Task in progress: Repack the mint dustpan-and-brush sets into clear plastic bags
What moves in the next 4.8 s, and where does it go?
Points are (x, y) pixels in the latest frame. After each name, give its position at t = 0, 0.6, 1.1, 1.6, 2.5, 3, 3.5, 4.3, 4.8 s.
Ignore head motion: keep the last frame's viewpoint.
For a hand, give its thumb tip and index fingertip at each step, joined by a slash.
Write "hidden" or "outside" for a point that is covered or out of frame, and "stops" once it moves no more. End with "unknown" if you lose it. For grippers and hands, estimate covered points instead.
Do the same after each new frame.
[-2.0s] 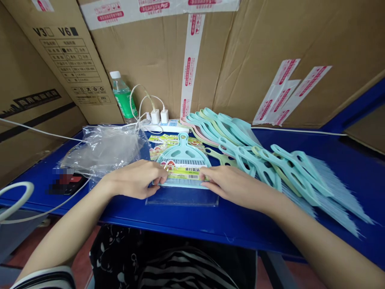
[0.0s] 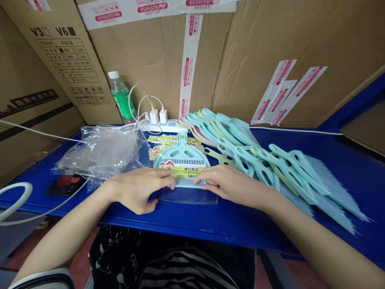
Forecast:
left hand: (153, 200)/(170, 194) (165, 193)/(171, 193) (168, 180)/(167, 187) (162, 183)/(162, 185) (165, 169)/(163, 173) (164, 167)/(166, 167) (166, 166)/(168, 173) (172, 179)/(182, 178) (168, 178)/(174, 177)
right hand: (203, 185)/(193, 189) (200, 185)/(191, 191) (194, 187)/(193, 191) (196, 177)/(200, 189) (196, 176)/(187, 175) (200, 173)/(186, 173) (199, 173)/(191, 175) (193, 179)/(186, 176) (196, 179)/(189, 178)

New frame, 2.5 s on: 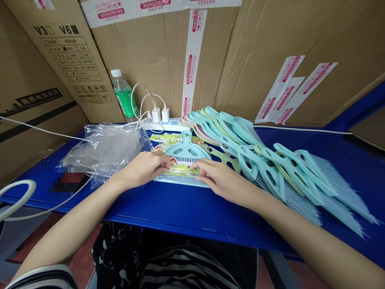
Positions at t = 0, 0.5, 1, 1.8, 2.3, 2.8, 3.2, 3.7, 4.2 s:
left hand: (167, 167)/(165, 171) (166, 165)/(168, 165) (168, 165)/(170, 171) (174, 178)/(185, 176) (171, 176)/(177, 175) (162, 171)/(165, 172) (158, 169)/(160, 173) (158, 166)/(157, 173) (159, 166)/(157, 173)
right hand: (199, 175)/(189, 174) (203, 172)/(189, 172) (202, 172)/(193, 174) (195, 177)/(188, 175) (198, 178)/(191, 177) (216, 178)/(207, 183) (215, 177)/(209, 183) (215, 175)/(202, 182) (204, 176)/(193, 176)

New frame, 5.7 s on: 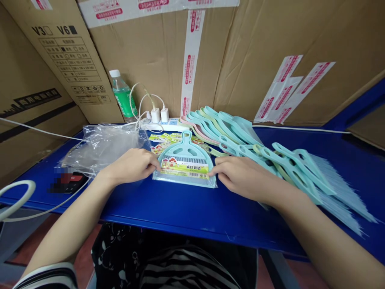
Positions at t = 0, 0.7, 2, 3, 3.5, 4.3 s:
mint dustpan-and-brush set in clear bag with yellow label: (185, 162) (184, 160) (185, 161) (185, 152) (191, 155) (191, 147)
left hand: (151, 166)/(159, 174) (160, 166)/(156, 171) unknown
right hand: (220, 172)/(208, 180) (210, 171)/(209, 173) (217, 155)/(211, 150) (215, 136)/(198, 135) (205, 149)/(200, 143) (196, 161)/(213, 121)

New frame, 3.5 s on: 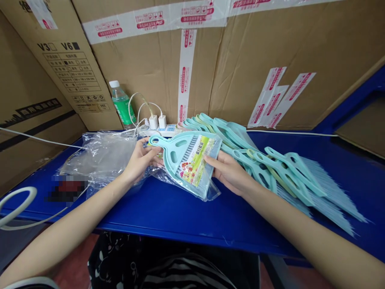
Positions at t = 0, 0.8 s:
left hand: (163, 147)/(152, 141) (154, 146)/(155, 148)
right hand: (200, 155)/(196, 149) (192, 166)/(208, 127)

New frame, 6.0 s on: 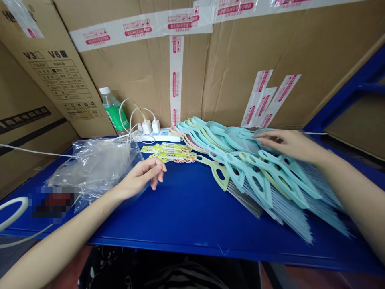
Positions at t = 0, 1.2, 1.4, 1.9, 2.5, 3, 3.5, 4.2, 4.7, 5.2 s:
mint dustpan: (236, 136) (236, 136) (236, 136) (236, 136) (236, 136) (236, 136) (236, 136) (236, 136) (236, 136) (222, 126)
mint hand brush with blue bristles: (307, 175) (307, 175) (307, 175) (307, 175) (290, 166) (250, 148) (252, 152) (255, 154) (259, 151) (272, 148)
clear plastic bag: (101, 164) (101, 164) (101, 164) (101, 164) (101, 164) (101, 164) (106, 169) (110, 170) (105, 165) (105, 165)
left hand: (167, 167)/(165, 174) (167, 172)/(165, 179) (168, 173)/(165, 180) (168, 176)/(167, 181) (166, 175)/(166, 181) (161, 173)/(164, 177) (135, 161)/(134, 155) (132, 166)/(128, 156) (187, 145)/(192, 143) (216, 130)/(214, 135)
right hand: (250, 141)/(246, 144) (216, 138)/(223, 143) (219, 138)/(218, 145) (272, 161)/(260, 156) (254, 150)/(247, 148) (221, 149)/(206, 148) (225, 150)/(212, 145) (230, 149)/(219, 146) (234, 146)/(222, 145) (242, 138)/(228, 133)

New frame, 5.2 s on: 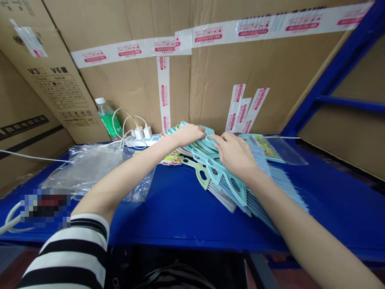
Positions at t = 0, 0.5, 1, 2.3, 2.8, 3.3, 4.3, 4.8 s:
mint dustpan: (205, 132) (169, 165) (166, 198) (170, 193) (169, 198) (169, 198) (164, 206) (167, 202)
mint hand brush with blue bristles: (238, 151) (232, 146) (208, 160) (209, 161) (208, 162) (188, 173) (170, 199) (168, 197)
left hand: (198, 136)/(197, 141) (144, 177)/(153, 180) (139, 204)/(148, 200) (192, 242)/(195, 229) (191, 246)/(187, 251) (141, 176)/(144, 180) (144, 176)/(135, 186) (147, 177)/(138, 187)
right hand: (217, 143)/(208, 139) (211, 146)/(192, 135) (192, 164)/(170, 160) (188, 167)/(171, 163) (186, 170)/(169, 166) (168, 184)/(153, 181) (161, 203)/(153, 181) (153, 199)/(149, 177)

